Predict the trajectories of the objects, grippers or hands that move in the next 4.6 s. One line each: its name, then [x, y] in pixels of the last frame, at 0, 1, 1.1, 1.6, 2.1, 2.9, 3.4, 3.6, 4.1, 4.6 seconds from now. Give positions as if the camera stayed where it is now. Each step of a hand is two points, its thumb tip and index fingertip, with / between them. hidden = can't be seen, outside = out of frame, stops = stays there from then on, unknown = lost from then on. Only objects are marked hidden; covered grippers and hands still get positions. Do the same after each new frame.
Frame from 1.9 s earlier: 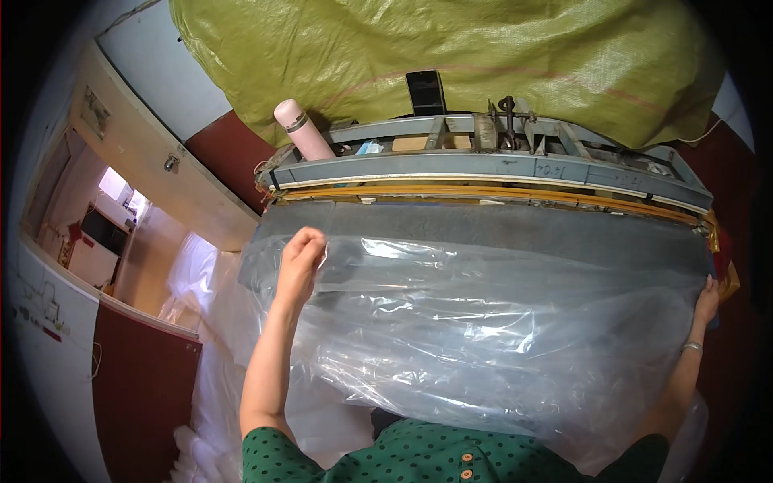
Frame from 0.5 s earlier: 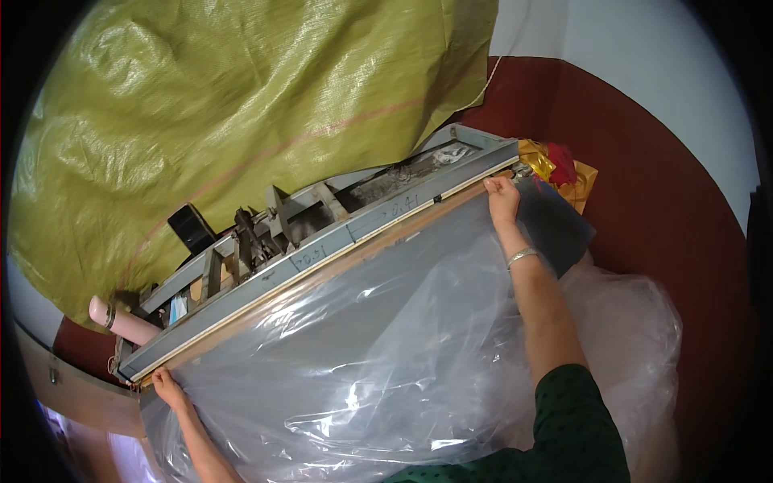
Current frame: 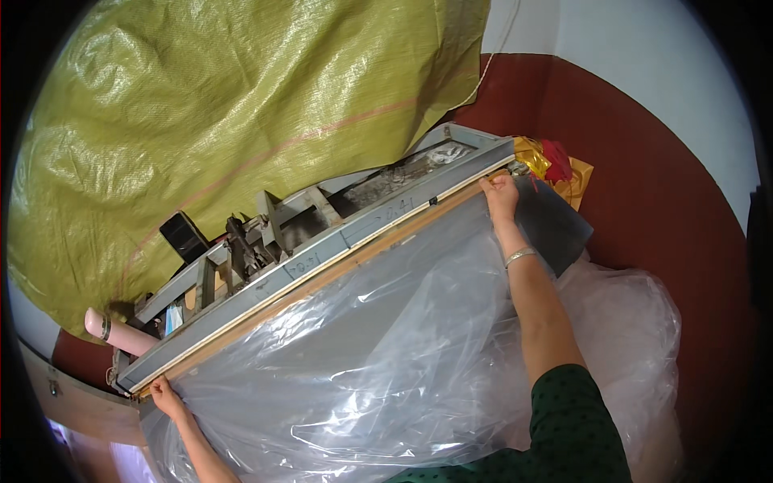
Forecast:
large clear plastic sheet: [368, 368] [314, 426] [307, 439] [380, 428] [358, 468] [437, 387] [455, 412] [458, 413] [411, 423] [395, 425]
left hand: [160, 375]/[163, 380] [159, 445]/[154, 444] [160, 463]/[151, 461] outside [131, 475]/[129, 472] [297, 422]/[316, 429] outside outside/[430, 459] outside outside/[211, 475]
right hand: [483, 179]/[494, 181] [240, 318]/[236, 306] [192, 401]/[187, 384] [448, 249]/[453, 250] [614, 207]/[619, 206] [580, 208]/[580, 212] [569, 206]/[574, 208] [568, 205]/[571, 204] [566, 202]/[569, 199] [568, 201]/[570, 197]

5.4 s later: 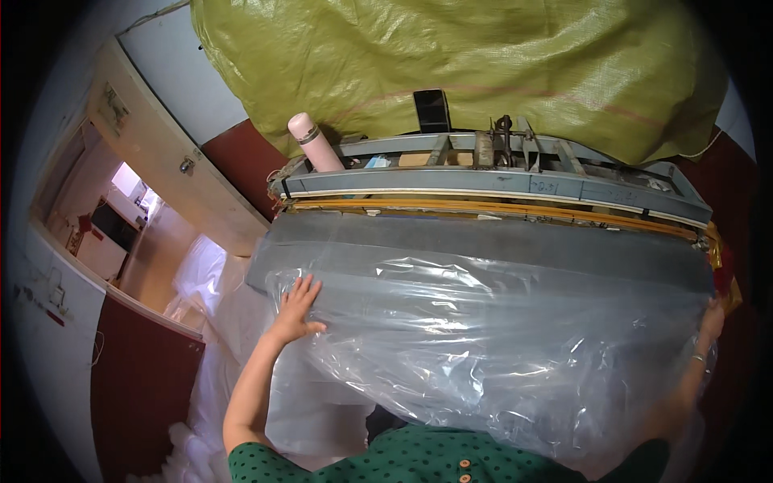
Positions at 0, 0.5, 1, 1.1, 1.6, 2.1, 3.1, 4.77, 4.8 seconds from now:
large clear plastic sheet: [489, 356] [492, 354] [490, 357] [490, 357] [498, 356] [513, 322] [508, 313] [479, 325] [477, 328]
left hand: [325, 318]/[319, 285] [360, 267]/[361, 264] [351, 297]/[350, 296] [346, 294]/[343, 294] [367, 251]/[364, 249] [305, 211]/[308, 213] [313, 209]/[311, 208] [215, 214]/[211, 210] [226, 213]/[221, 210]
right hand: [714, 298]/[715, 301] [717, 301]/[719, 306] [718, 300]/[719, 308] [718, 300]/[719, 307] [728, 316]/[727, 313] [724, 269]/[723, 271] [694, 243]/[697, 244] [722, 307]/[726, 315] [721, 307]/[725, 315]

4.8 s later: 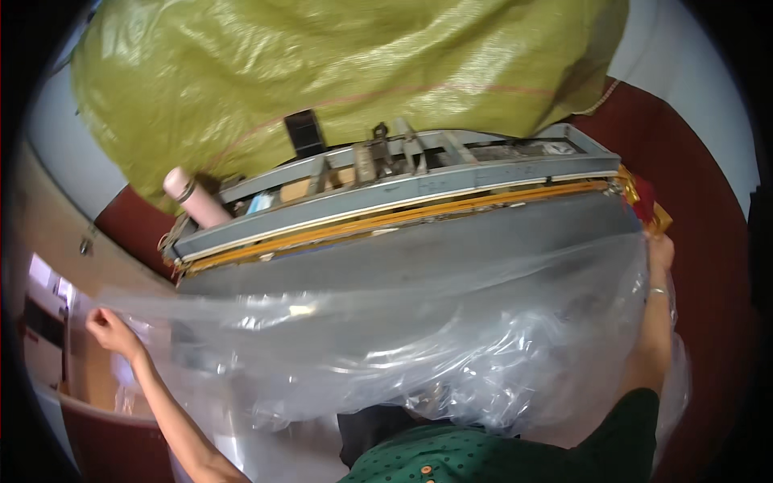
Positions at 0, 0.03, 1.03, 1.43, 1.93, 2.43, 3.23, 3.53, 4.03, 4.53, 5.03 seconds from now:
large clear plastic sheet: [405, 350] [404, 353] [508, 337] [443, 355] [435, 351] [441, 339] [458, 327] [440, 315] [438, 307] [426, 311] [458, 355]
left hand: [114, 307]/[109, 303] [123, 302]/[118, 299] [543, 304]/[533, 317] [195, 352]/[186, 344] [223, 364]/[231, 362] [306, 306]/[294, 280] [242, 246]/[244, 249] [213, 273]/[215, 279] [214, 261]/[214, 266] [214, 278]/[213, 280] [301, 304]/[302, 306]
right hand: [647, 234]/[654, 238] [646, 234]/[653, 238] [631, 233]/[636, 236] [632, 231]/[635, 235] [637, 231]/[641, 234] [635, 231]/[638, 237] [670, 221]/[662, 221] [597, 195]/[598, 199] [597, 187]/[598, 190] [592, 187]/[595, 188] [653, 210]/[657, 209]

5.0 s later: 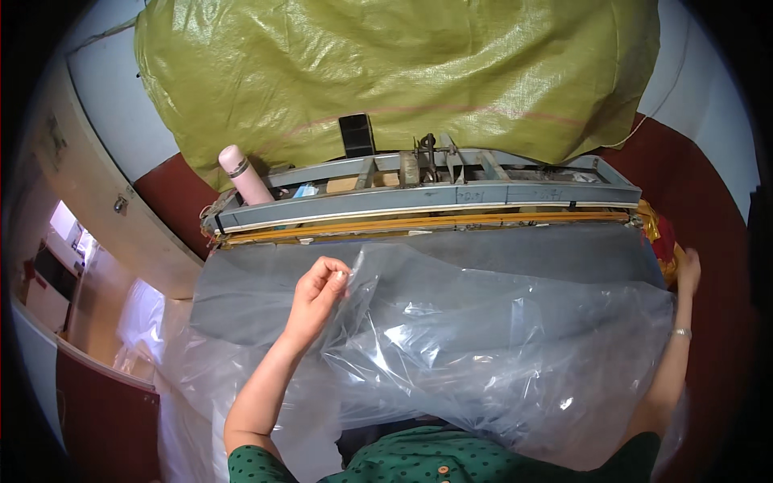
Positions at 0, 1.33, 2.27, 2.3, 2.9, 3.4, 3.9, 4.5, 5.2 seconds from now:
large clear plastic sheet: [477, 356] [412, 322] [497, 360] [500, 360] [540, 366] [488, 360] [455, 370] [450, 361] [453, 353]
left hand: [346, 274]/[346, 277] [289, 343]/[282, 332] [474, 397]/[477, 397] [501, 434]/[503, 436] [487, 416]/[531, 407] [281, 324]/[302, 322] [246, 351]/[255, 348] [314, 329]/[312, 300] [313, 258]/[311, 258]
right hand: [682, 250]/[687, 250] [577, 221]/[570, 218] [662, 270]/[663, 277] [661, 268]/[661, 275] [664, 270]/[664, 275] stops

